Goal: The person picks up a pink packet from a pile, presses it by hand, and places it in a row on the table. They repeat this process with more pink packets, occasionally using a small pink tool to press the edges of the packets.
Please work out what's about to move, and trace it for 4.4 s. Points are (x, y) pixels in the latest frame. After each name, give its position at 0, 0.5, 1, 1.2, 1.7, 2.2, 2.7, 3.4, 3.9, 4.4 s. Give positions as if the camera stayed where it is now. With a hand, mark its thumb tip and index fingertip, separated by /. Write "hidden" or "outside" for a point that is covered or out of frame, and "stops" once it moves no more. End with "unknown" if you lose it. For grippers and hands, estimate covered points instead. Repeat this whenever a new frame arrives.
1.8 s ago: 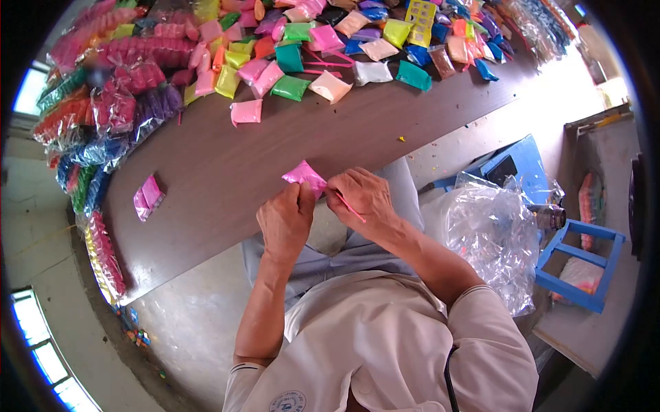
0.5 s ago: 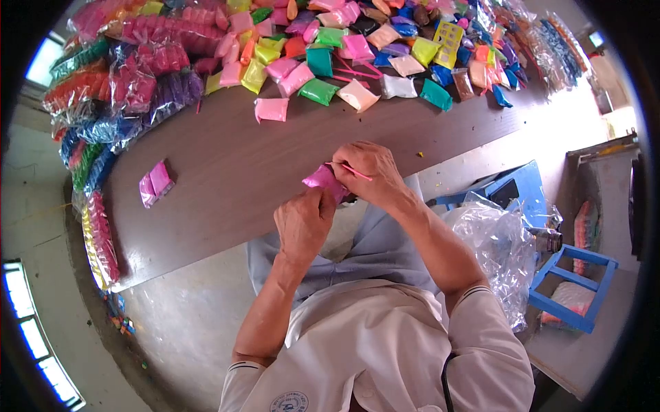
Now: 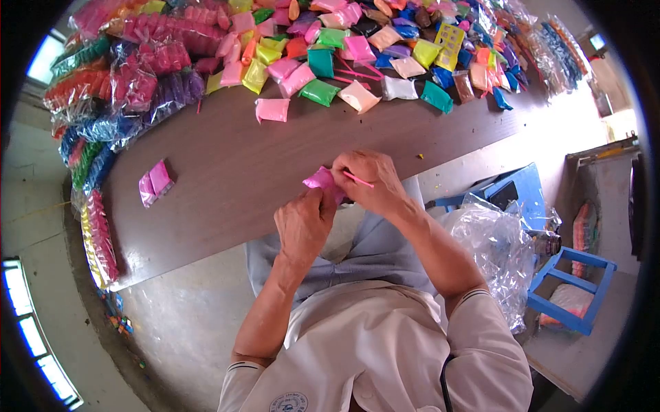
magenta clay packet: (323, 181) (324, 183) (321, 182) (326, 184) (308, 189) (331, 176) (317, 175) stops
thin pink tool: (357, 178) (364, 176) (358, 187) (363, 169) (338, 172) (375, 150) (371, 150) (359, 178) (355, 184) (346, 195)
left hand: (327, 194)/(319, 206) (327, 194)/(318, 205) (328, 195)/(319, 206) (329, 196)/(319, 206) (330, 196)/(322, 204) (312, 181)/(310, 197) (311, 183)/(316, 197) (324, 185)/(316, 190) (321, 185)/(312, 193) (321, 183)/(312, 195)
right hand: (337, 174)/(341, 171) (340, 167)/(344, 165) (336, 177)/(336, 174) (342, 165)/(344, 163) (308, 183)/(313, 180) (355, 147)/(352, 151) (344, 141)/(339, 147) (325, 173)/(333, 172) (328, 174)/(334, 169) (327, 177)/(329, 173)

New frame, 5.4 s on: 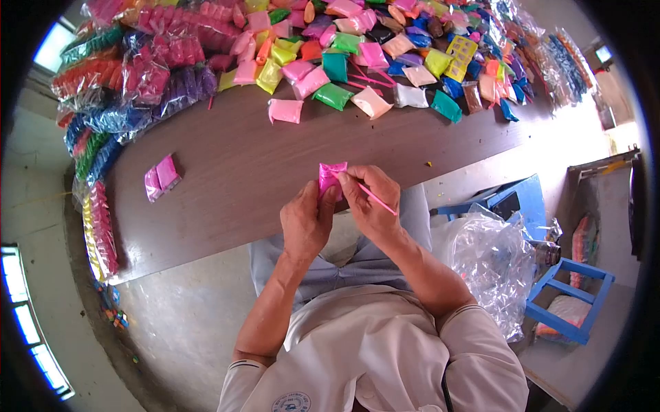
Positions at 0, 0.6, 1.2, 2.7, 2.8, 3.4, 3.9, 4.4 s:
magenta clay packet: (331, 179) (326, 178) (326, 177) (323, 181) (310, 175) (185, 157) (176, 165) (181, 160)
thin pink tool: (371, 195) (366, 193) (364, 191) (437, 133) stops
left hand: (332, 189)/(323, 199) (331, 189)/(322, 199) (331, 190)/(322, 199) (320, 186)/(325, 197) (309, 187)/(315, 191) (309, 203)/(306, 187) (327, 217)/(322, 204) (336, 229)/(333, 217)
right hand: (341, 179)/(349, 178) (335, 180)/(344, 177) (334, 178)/(341, 178) (343, 182)/(349, 176) (306, 179)/(308, 179) (174, 154)/(185, 143) (170, 181)/(159, 153) (175, 173)/(178, 143)

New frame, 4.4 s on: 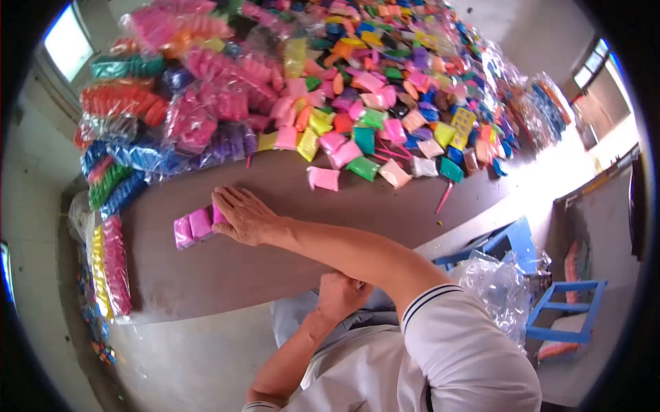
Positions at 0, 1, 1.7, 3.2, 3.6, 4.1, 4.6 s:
bright pink clay packet: (393, 131) (393, 131) (393, 131) (371, 165) (333, 219) (327, 243) (325, 248)
left hand: (371, 281)/(368, 271) (295, 226)/(288, 240) (296, 228)/(291, 236) (297, 228)/(293, 235) (313, 235)/(311, 246) (312, 246)/(320, 251) (315, 248)/(318, 255)
right hand: (216, 225)/(217, 195) (395, 131)/(403, 125) (382, 144)/(387, 136) (373, 166)/(366, 162) (345, 222)/(343, 208) (346, 246)/(335, 216) (331, 255)/(324, 239)

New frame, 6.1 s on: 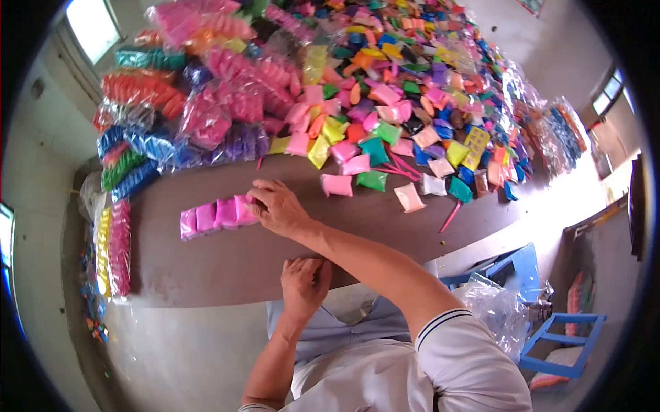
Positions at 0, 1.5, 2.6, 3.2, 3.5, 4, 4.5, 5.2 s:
bright pink clay packet: (385, 94) (369, 173) (407, 162) stops
purplish-pink clay packet: (406, 90) (406, 90) (406, 90) (406, 90) (401, 88) (401, 142) (330, 258) (333, 259)
right hand: (253, 203)/(253, 192) (376, 180)/(371, 177) (407, 117)/(415, 104) (417, 92)/(416, 94) (395, 89)/(400, 94) (404, 142)/(401, 146) (337, 253)/(331, 246) (337, 259)/(333, 250)

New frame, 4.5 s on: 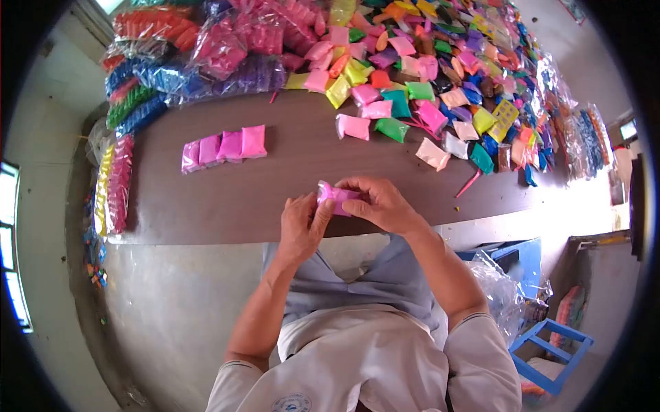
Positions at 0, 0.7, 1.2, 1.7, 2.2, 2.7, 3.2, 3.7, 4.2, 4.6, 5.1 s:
purplish-pink clay packet: (337, 198) (339, 197) (344, 198) (353, 191) (348, 190) (345, 188) (341, 188) (345, 191) (345, 190) stops
left hand: (333, 201)/(319, 215) (331, 204)/(324, 210) (332, 210)/(330, 190) (335, 203)/(332, 201) (330, 204)/(330, 206) (336, 205)/(332, 205) (332, 205)/(329, 205) (333, 205)/(331, 209) (329, 205)/(330, 210) (315, 200)/(323, 207) (326, 200)/(328, 210)
right hand: (345, 196)/(340, 189) (344, 203)/(341, 193) (348, 196)/(349, 187) (358, 196)/(359, 172) (355, 193)/(351, 175) (350, 193)/(351, 176) (346, 193)/(346, 177) (343, 191)/(346, 182) (341, 190)/(336, 192) (335, 185)/(329, 192) (334, 192)/(333, 203)

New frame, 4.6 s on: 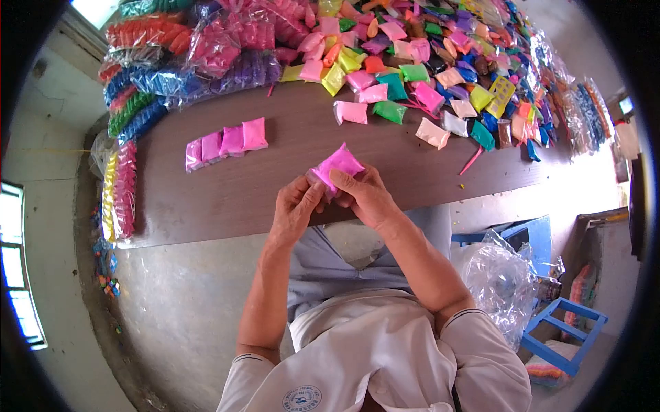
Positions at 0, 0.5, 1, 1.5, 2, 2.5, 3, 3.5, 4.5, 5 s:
purplish-pink clay packet: (337, 169) (342, 170) (340, 172) (338, 172) (338, 173) (341, 174) (343, 175) (345, 176) (344, 180) (344, 185)
left hand: (318, 184)/(327, 192) (329, 184)/(331, 194) (337, 185)/(341, 193) (335, 185)/(337, 196) (336, 188)/(336, 194) (336, 187)/(335, 197) (339, 191)/(336, 200) (333, 192)/(332, 204) (337, 191)/(337, 203) (339, 191)/(336, 201)
right hand: (336, 167)/(331, 175) (335, 175)/(336, 186) (338, 170)/(331, 174) (340, 165)/(331, 161) (336, 174)/(330, 174) (342, 168)/(333, 163) (342, 171)/(335, 161) (340, 184)/(334, 169) (345, 185)/(336, 174) (349, 188)/(336, 181)

